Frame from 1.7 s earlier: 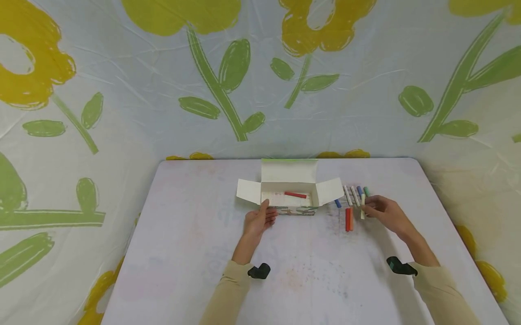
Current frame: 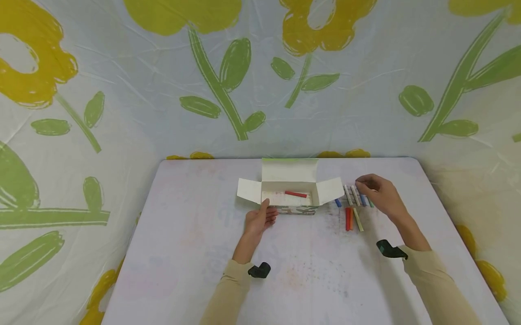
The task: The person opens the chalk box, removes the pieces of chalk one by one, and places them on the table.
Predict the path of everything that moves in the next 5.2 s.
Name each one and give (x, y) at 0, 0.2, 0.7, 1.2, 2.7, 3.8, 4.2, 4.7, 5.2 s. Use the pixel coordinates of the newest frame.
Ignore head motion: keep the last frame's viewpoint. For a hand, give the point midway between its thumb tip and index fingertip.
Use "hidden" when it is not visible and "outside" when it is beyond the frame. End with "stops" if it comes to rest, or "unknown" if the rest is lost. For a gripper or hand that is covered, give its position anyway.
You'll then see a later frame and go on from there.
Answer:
black chalk stick: hidden hidden hidden hidden hidden hidden (286, 200) (286, 199) (301, 184)
right hand: (366, 183) (358, 177) (324, 178) (301, 188) (287, 204) (292, 204) (294, 206) (294, 200) (309, 188)

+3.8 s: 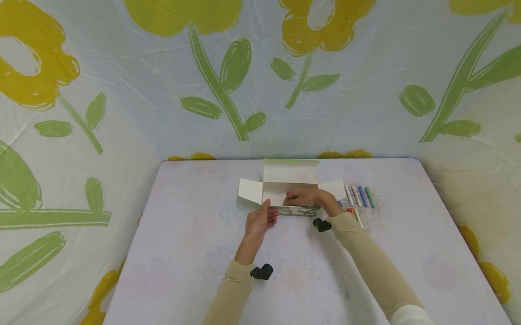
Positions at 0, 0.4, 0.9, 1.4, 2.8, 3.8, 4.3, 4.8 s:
black chalk stick: hidden (287, 200) (286, 199) (301, 185) (367, 205) (367, 223) stops
right hand: (293, 205) (294, 206) (295, 200) (309, 188) (375, 199) (375, 208) (369, 184) (338, 174)

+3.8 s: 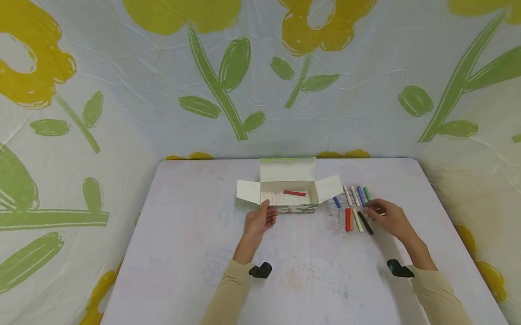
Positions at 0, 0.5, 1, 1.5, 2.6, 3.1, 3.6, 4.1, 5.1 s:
red chalk stick: (295, 193) (295, 193) (295, 193) (295, 193) (290, 192) (291, 193) (293, 194) (297, 189) (350, 182)
right hand: (374, 208) (368, 184) (337, 174) (311, 182) (305, 195) (307, 192) (307, 198) (309, 194) (360, 189)

